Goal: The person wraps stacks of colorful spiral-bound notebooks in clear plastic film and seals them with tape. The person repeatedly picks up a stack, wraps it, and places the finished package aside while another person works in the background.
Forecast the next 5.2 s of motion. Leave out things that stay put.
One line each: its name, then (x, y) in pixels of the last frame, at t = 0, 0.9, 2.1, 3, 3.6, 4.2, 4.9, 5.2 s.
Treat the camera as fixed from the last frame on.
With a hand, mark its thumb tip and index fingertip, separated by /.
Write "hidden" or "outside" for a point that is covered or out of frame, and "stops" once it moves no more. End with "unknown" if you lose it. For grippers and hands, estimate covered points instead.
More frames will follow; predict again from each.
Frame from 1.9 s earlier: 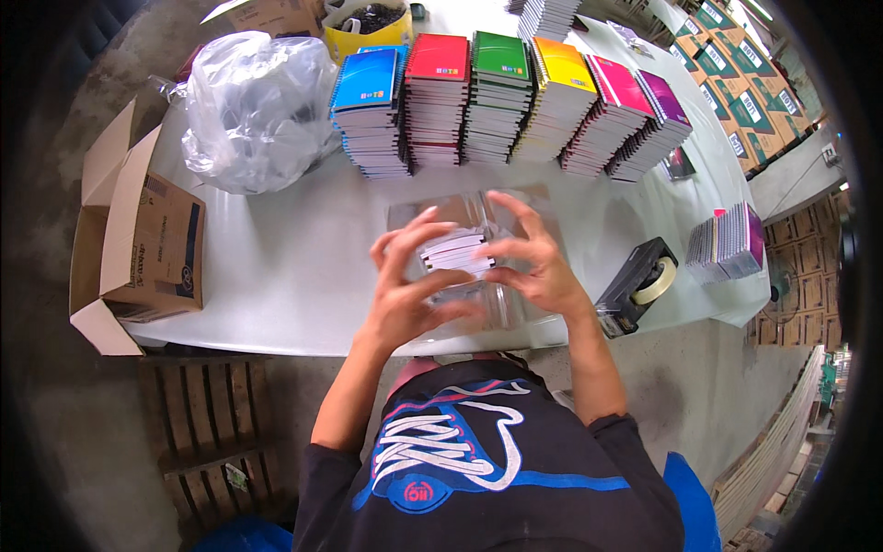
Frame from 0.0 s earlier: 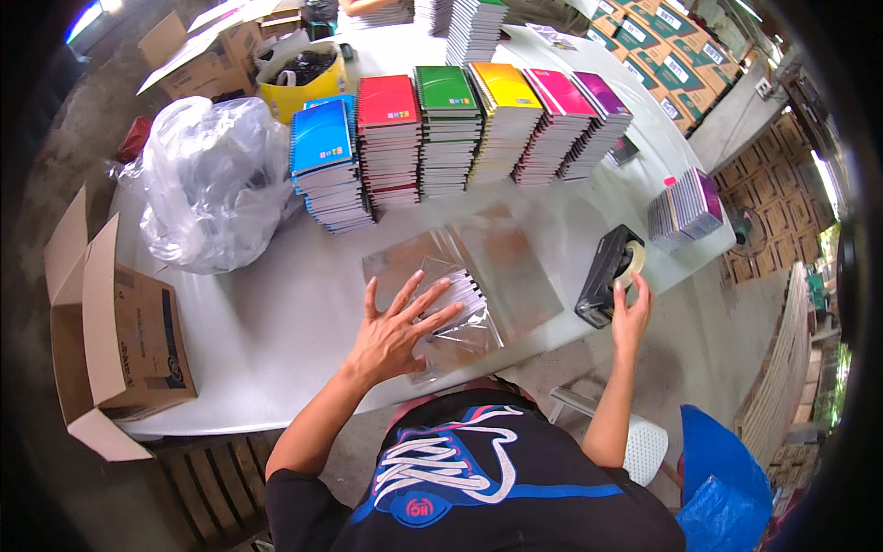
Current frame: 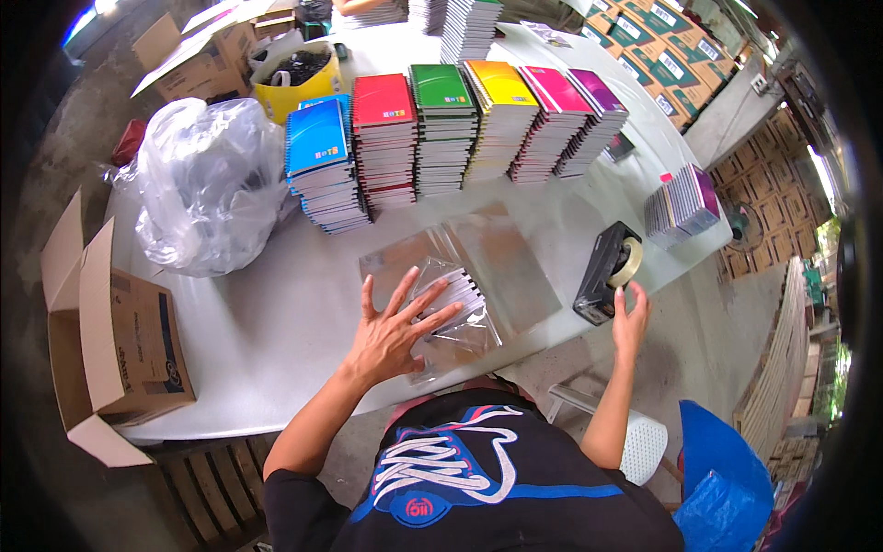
left hand: (418, 371)/(460, 307) (408, 366)/(459, 311) (445, 295)/(435, 282) (436, 288)/(432, 279) (441, 325)/(440, 283) (443, 329)/(455, 306) (442, 328)/(451, 306) (446, 327)/(439, 308)
right hand: (618, 286)/(625, 282) (584, 312)/(588, 307) (446, 312)/(454, 219) (444, 285)/(443, 275) (472, 317)/(461, 317) (614, 285)/(601, 289) (602, 344)/(603, 346) (538, 305)/(528, 315)

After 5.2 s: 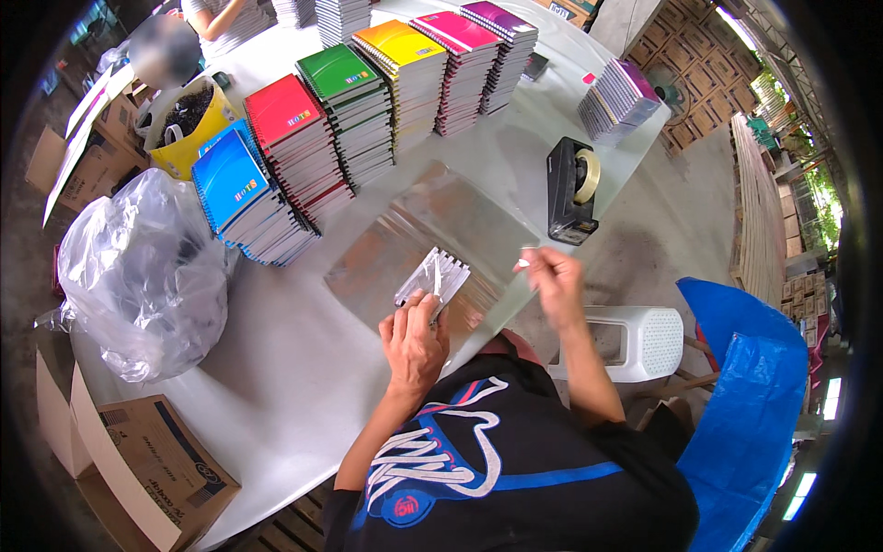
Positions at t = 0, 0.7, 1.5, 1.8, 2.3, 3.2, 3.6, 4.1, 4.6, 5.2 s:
plastic-wrapped notebook pack with purple cover: (433, 282) (441, 285) (716, 108) (662, 72) (624, 76) (612, 80) (609, 58) (635, 47) stops
stack of wrapped notebook packs: (618, 101) (618, 101) (618, 101) (618, 101) (607, 109) (593, 118) (594, 85) (613, 67) stops
left hand: (441, 311)/(427, 297) (453, 329)/(433, 285) (648, 160)/(592, 76) (585, 53)/(559, 50) (583, 74)/(584, 86) (577, 99)/(579, 118) unknown
right hand: (524, 253)/(517, 266) (444, 304)/(457, 315) (699, 125)/(688, 88) (643, 75)/(637, 63) unknown

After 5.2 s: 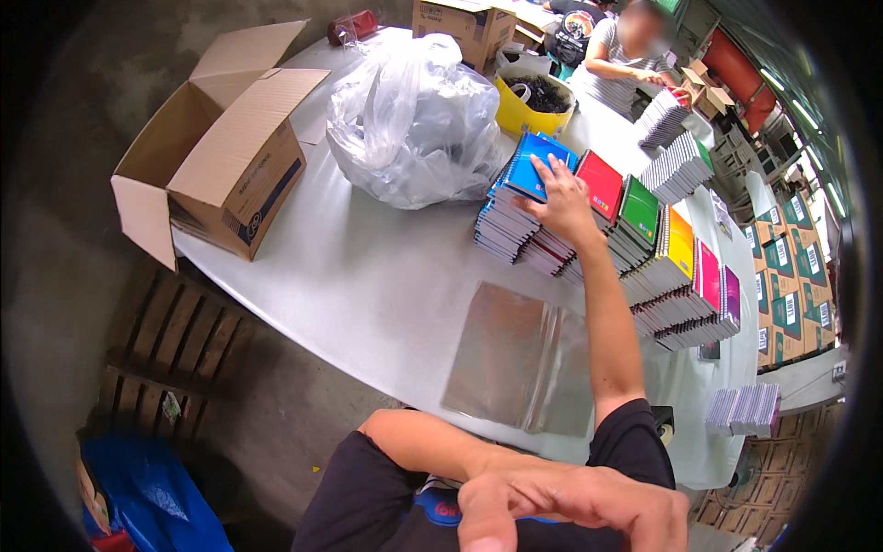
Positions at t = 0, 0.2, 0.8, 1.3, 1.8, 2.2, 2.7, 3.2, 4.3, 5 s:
bunch of assorted spiral notebooks with blue cover: (531, 171) (527, 186) (505, 181) (524, 168) (489, 248) (519, 260) (533, 277) (555, 291) (563, 315) (581, 313)
left hand: (443, 542)/outside (355, 529)/outside (489, 235)/(478, 208) (464, 165)/(521, 192) (488, 244)/(491, 225) (504, 221)/(523, 233) (517, 272)/(536, 258) (544, 285)/(554, 276) (547, 304)/(561, 305) (571, 298)/(581, 303)
right hand: (517, 202)/(535, 154) (534, 211)/(524, 171) (511, 210)/(504, 170) (534, 201)/(538, 161) (586, 225)/(586, 195) (626, 205)/(627, 174) (621, 251)/(635, 212) (633, 259)/(635, 221) (650, 298)/(677, 233) (697, 277)/(706, 249)

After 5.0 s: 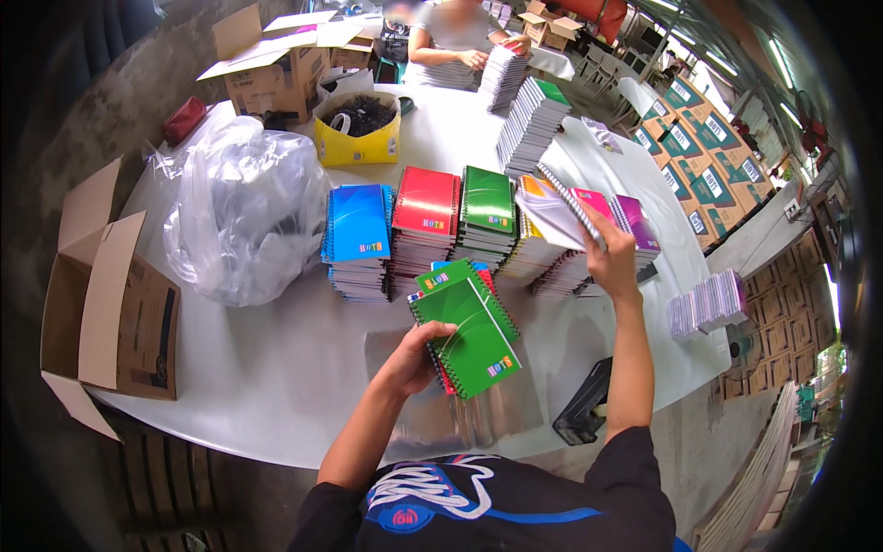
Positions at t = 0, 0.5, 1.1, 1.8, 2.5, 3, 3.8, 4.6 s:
bunch of assorted spiral notebooks with blue cover: (466, 331) (472, 352) (488, 336) (472, 358) (456, 408) (452, 390) (458, 374) (455, 374)
clear plastic film sheet: hidden hidden hidden hidden (456, 363) (456, 363) (456, 363) (431, 399)
left hand: (447, 325)/(464, 319) (442, 346)/(472, 327) (456, 321)/(479, 313) (443, 345)/(462, 336) (410, 381)/(407, 340) (464, 424)/(419, 354) (424, 377)/(376, 363) (434, 409)/(402, 357)
right hand: (583, 232)/(580, 200) (545, 360)/(534, 280) (560, 316)/(558, 283) (579, 360)/(583, 329) (457, 428)/(467, 382) (446, 415)/(458, 361) (472, 374)/(467, 372) (470, 373)/(462, 372)

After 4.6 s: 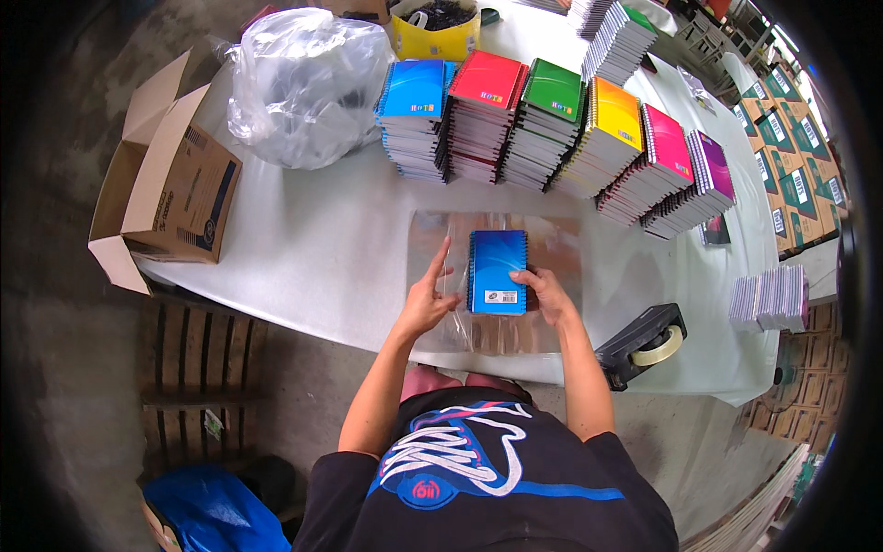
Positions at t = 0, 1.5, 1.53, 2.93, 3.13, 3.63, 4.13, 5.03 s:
clear plastic film sheet: (462, 283) (502, 292) (504, 292) (498, 288) (496, 288) (495, 284) stops
left hand: (467, 301)/(445, 238) (491, 306)/(496, 266) (491, 306)/(495, 267) (494, 304)/(497, 274) (504, 312)/(500, 270) (508, 303)/(490, 249) (487, 292)/(491, 264) (487, 289)/(491, 260)
right hand: (513, 272)/(507, 274) (543, 318)/(571, 310) (538, 320)/(564, 308) (528, 284)/(500, 263) (524, 289)/(518, 278) (509, 291)/(484, 253) (509, 366)/(512, 293) (609, 376)/(611, 371)

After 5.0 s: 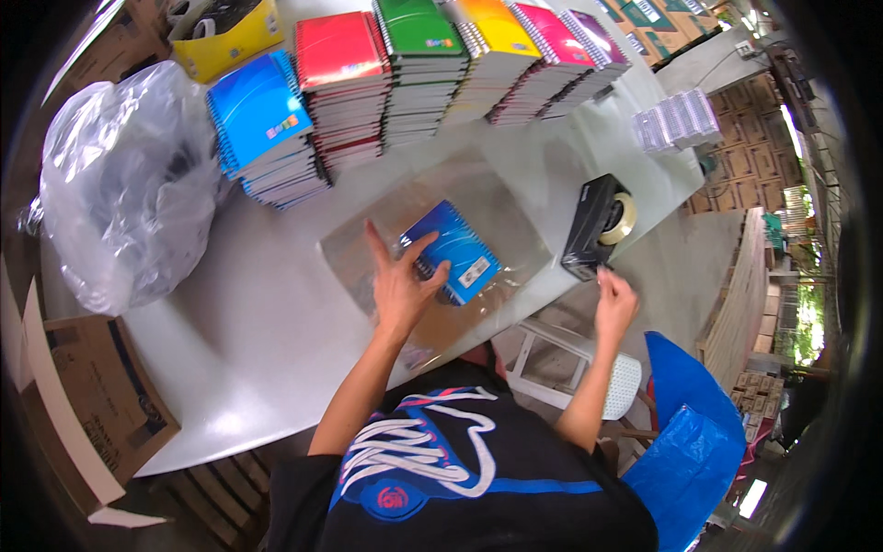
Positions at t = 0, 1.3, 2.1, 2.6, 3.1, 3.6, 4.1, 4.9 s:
bunch of assorted spiral notebooks with blue cover: (450, 253) (447, 258) (434, 267) (428, 267) (430, 265) (437, 269) (437, 266) (429, 272)
clear plastic film sheet: (450, 262) (447, 258) (439, 275) (432, 273) (431, 270) (446, 281) (447, 276) (443, 286)
left hand: (443, 266)/(428, 235) (478, 307)/(380, 264) (422, 329)/(447, 286) (422, 302)/(423, 248) (403, 239)/(409, 199) (425, 334)/(438, 273) (416, 333)/(442, 272) (409, 347)/(453, 287)
right hand: (591, 269)/(588, 263) (450, 284)/(453, 201) (468, 297)/(460, 264) (457, 284)/(437, 272) (458, 281)/(436, 273) (604, 250)/(612, 248) (603, 269)/(598, 261) (432, 266)/(410, 177)

